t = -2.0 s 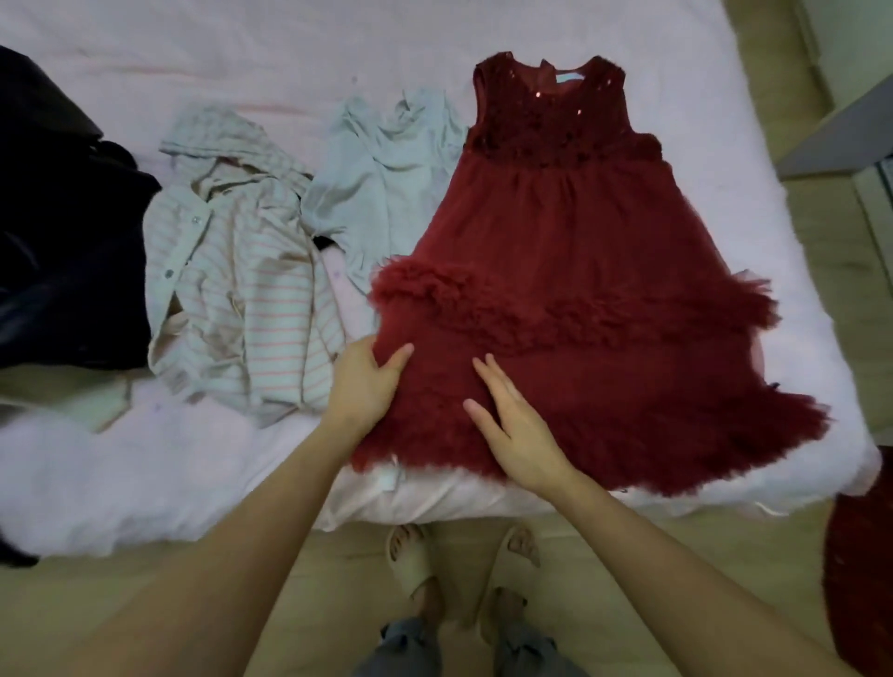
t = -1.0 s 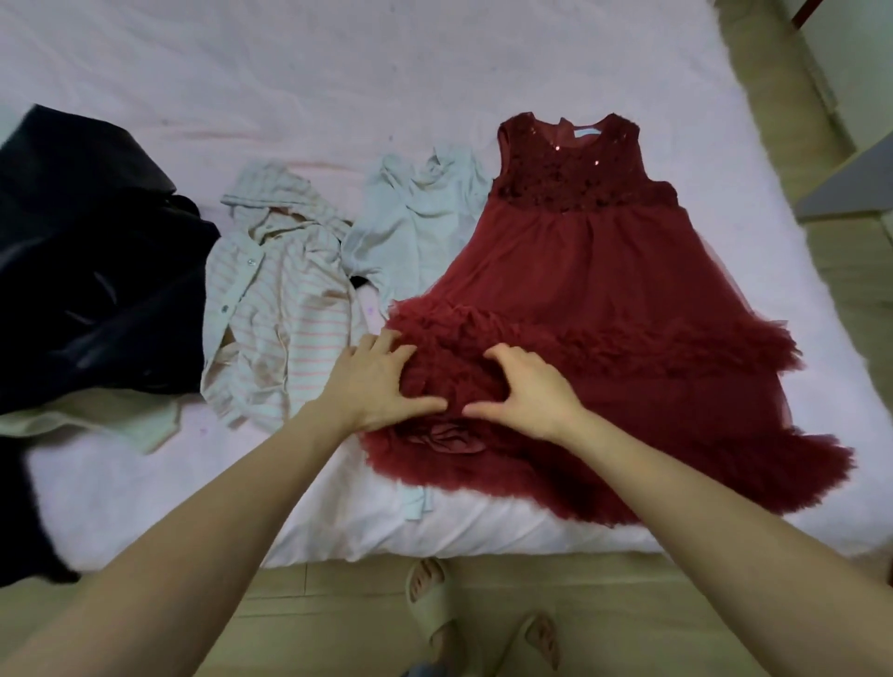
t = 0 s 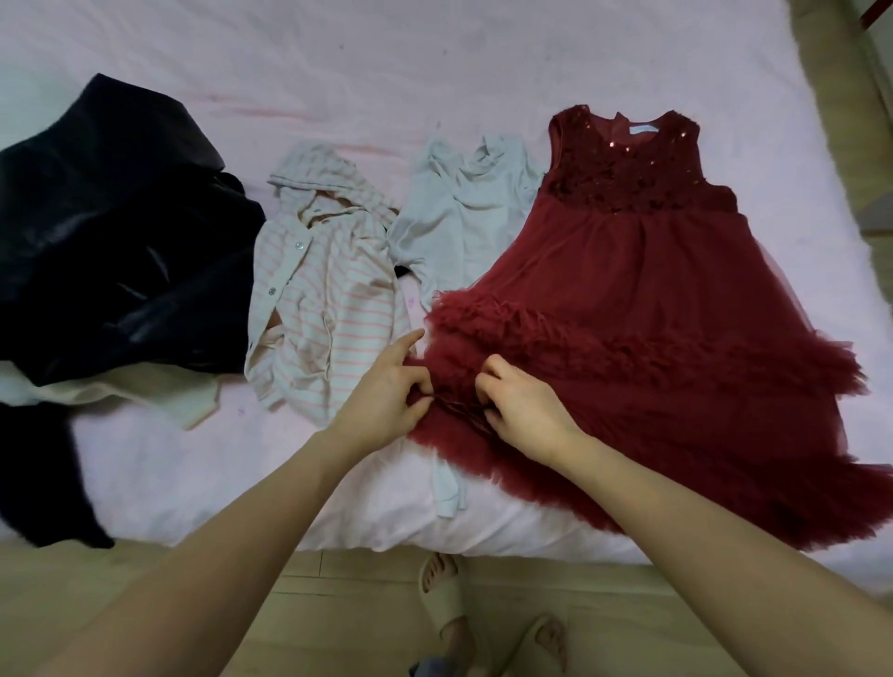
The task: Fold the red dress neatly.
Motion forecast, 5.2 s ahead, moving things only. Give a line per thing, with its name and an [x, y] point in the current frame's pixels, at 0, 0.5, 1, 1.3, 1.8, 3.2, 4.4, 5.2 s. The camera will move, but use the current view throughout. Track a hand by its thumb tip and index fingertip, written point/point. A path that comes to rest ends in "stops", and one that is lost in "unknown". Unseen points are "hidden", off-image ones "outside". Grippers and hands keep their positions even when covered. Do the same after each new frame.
red sequined tulle dress: [639, 328] [618, 332] [609, 335] [638, 340] [665, 341] [669, 343] [677, 359] [720, 373]
left hand: [430, 402]/[428, 400] [341, 365]/[363, 342] [713, 477]/[725, 439] [754, 471]/[767, 429] [786, 440]/[770, 420] [791, 464]/[844, 393] [728, 500]/[777, 434] [812, 416]/[795, 447]
right hand: [487, 407]/[482, 393] [415, 416]/[402, 379] [794, 517]/[815, 461] [824, 468]/[816, 468] [766, 502]/[771, 473] [855, 466]/[876, 463] outside outside

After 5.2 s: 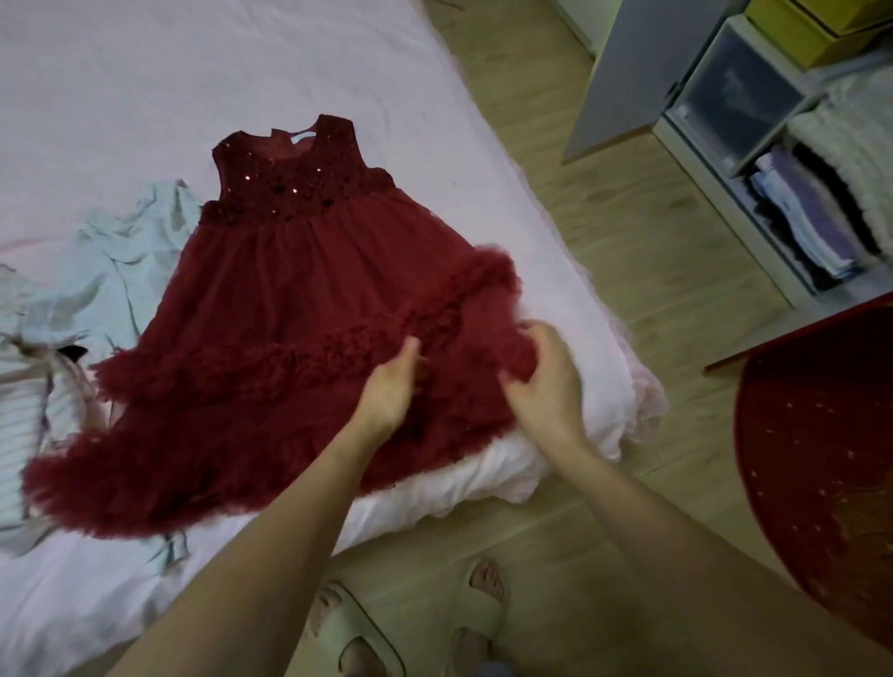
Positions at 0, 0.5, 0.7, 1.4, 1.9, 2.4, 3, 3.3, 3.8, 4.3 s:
red sequined tulle dress: [307, 335] [285, 332] [288, 328] [280, 322] [261, 334] [265, 332] [262, 324] [300, 316] [320, 315] [325, 321]
left hand: [413, 337]/[437, 366] [393, 371]/[390, 338] [390, 400]/[392, 367] [359, 414]/[353, 370] [181, 412]/[175, 392] [175, 477]/[168, 479] [165, 438]/[167, 388] [341, 480]/[314, 401] [318, 537]/[321, 444] [319, 484]/[334, 444]
right hand: [504, 370]/[512, 339] [395, 457]/[386, 408] [409, 464]/[394, 406] [378, 399]/[384, 381] [298, 397]/[312, 389] [195, 506]/[196, 445] [300, 426]/[317, 381] [342, 484]/[333, 431] [432, 462]/[381, 396] [410, 430]/[374, 410]

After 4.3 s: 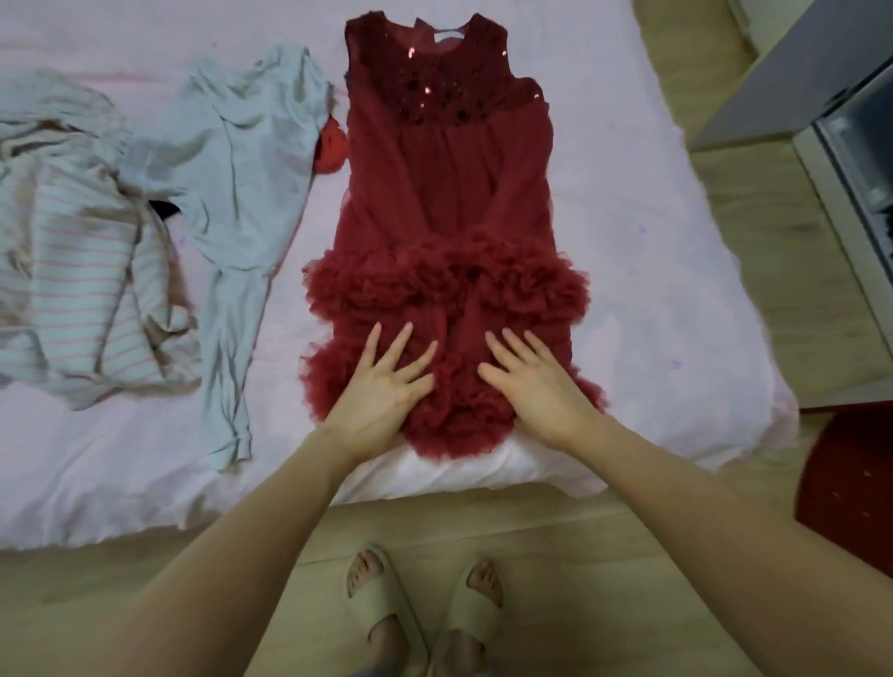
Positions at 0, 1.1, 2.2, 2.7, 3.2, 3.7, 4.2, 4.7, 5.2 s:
red sequined tulle dress: [449, 244] [436, 240] [441, 234] [442, 236] [444, 234] [450, 287] [451, 278] [445, 280] [475, 230]
left hand: [400, 422]/[424, 383] [387, 342]/[397, 324] [381, 379]/[421, 268] [401, 402]/[410, 286] [378, 331]/[418, 271] [362, 278]/[372, 270] [430, 237]/[411, 198] [403, 190]/[376, 173] [455, 153]/[425, 152]
right hand: [511, 391]/[475, 359] [508, 309]/[507, 294] [456, 278]/[458, 231] [496, 357]/[485, 255] [497, 321]/[478, 268] [537, 280]/[530, 270] [487, 185]/[469, 192] [490, 180]/[485, 177] [529, 183]/[521, 178]

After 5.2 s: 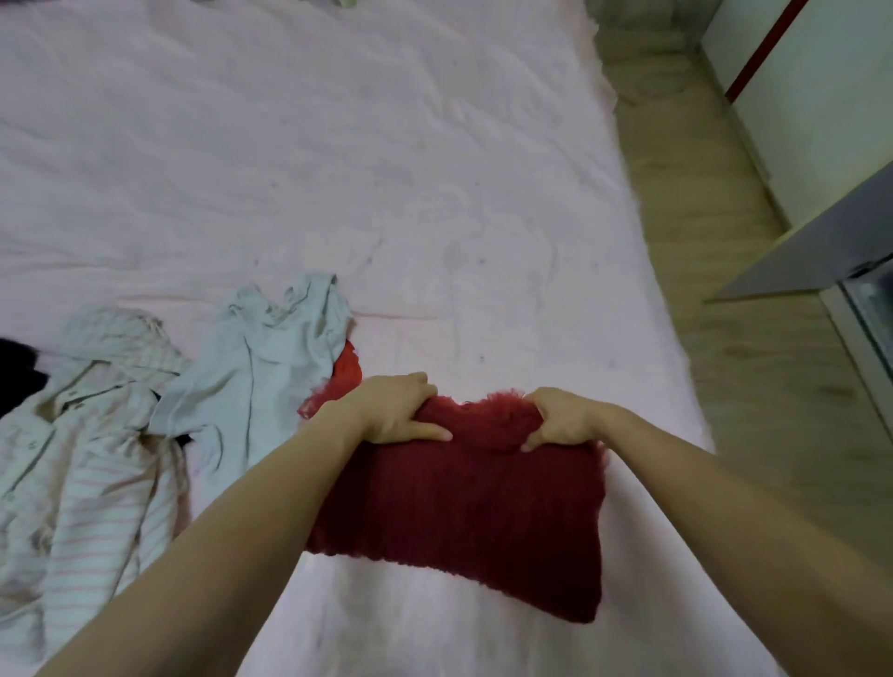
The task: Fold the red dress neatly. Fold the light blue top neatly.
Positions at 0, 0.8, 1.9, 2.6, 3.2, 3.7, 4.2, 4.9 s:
red sequined tulle dress: [467, 496] [532, 229] stops
light blue top with red collar: [265, 377] [265, 377] [286, 374] [311, 391] [253, 297] [146, 435] [243, 530] [245, 464]
left hand: [450, 432]/[425, 410] [497, 280]/[503, 262] [285, 348]/[276, 337] [227, 386]/[209, 346] [50, 187]/[72, 197] outside outside outside
right hand: [524, 448]/[518, 431] [596, 287]/[579, 264] [392, 313]/[392, 309] [302, 332]/[311, 322] [347, 257]/[336, 255] [133, 365]/[125, 333] [521, 549]/[497, 560] [410, 533]/[394, 540]

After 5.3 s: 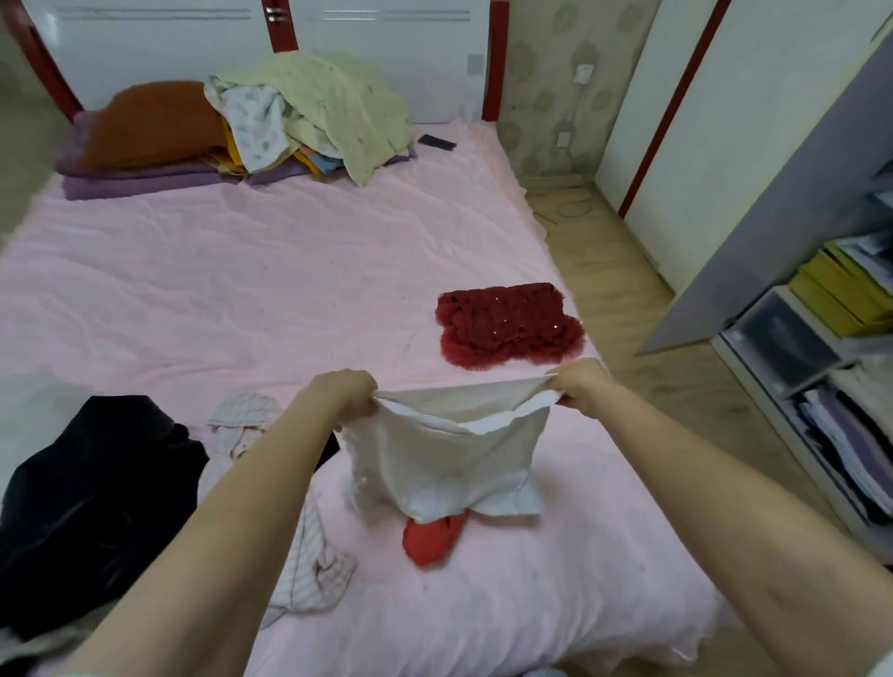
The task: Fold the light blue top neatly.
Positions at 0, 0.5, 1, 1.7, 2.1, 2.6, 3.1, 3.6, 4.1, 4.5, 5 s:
light blue top with red collar: [444, 454] [520, 390] [540, 305] [527, 418] [525, 439] [510, 468] [496, 549] [495, 527] [489, 544] [489, 558] [489, 549]
left hand: [370, 406]/[365, 411] [455, 367]/[445, 372] [445, 258]/[453, 257] [424, 374]/[429, 385] [420, 387]/[423, 394] [420, 492]/[409, 500] [434, 497]/[434, 486] [468, 425]/[456, 424] [453, 485]/[441, 483] [460, 464]/[454, 452] [452, 462]/[453, 456]
right hand: [554, 392]/[549, 382] [626, 343]/[609, 345] [630, 272]/[622, 277] [633, 385]/[631, 395] [643, 389]/[652, 403] [622, 468]/[628, 484] [556, 488]/[541, 479] [500, 440]/[480, 424] [495, 489]/[509, 490] [491, 468]/[496, 461] [496, 466]/[504, 467]

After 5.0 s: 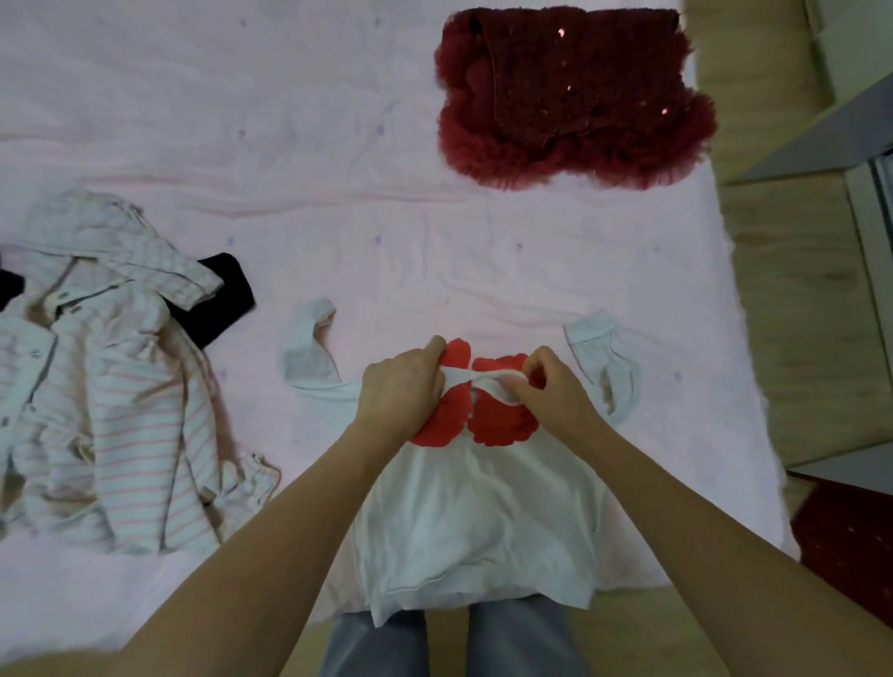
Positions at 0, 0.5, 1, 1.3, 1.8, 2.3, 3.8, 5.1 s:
light blue top with red collar: [474, 503] [475, 498] [473, 493] [474, 485] [474, 479] [482, 470] [491, 455] [484, 454]
left hand: [432, 360]/[436, 347] [419, 351]/[439, 355] [434, 363]/[437, 359] [439, 370]/[428, 351] [432, 355]/[406, 335] [529, 335]/[541, 325] [550, 316]/[539, 303] [553, 558]/[564, 521]
right hand: [506, 376]/[520, 379] [555, 367]/[524, 339] [497, 384]/[509, 369] [521, 358]/[528, 345] [512, 358]/[522, 341] [584, 356]/[572, 351] [587, 331]/[595, 343] [622, 560]/[604, 526]

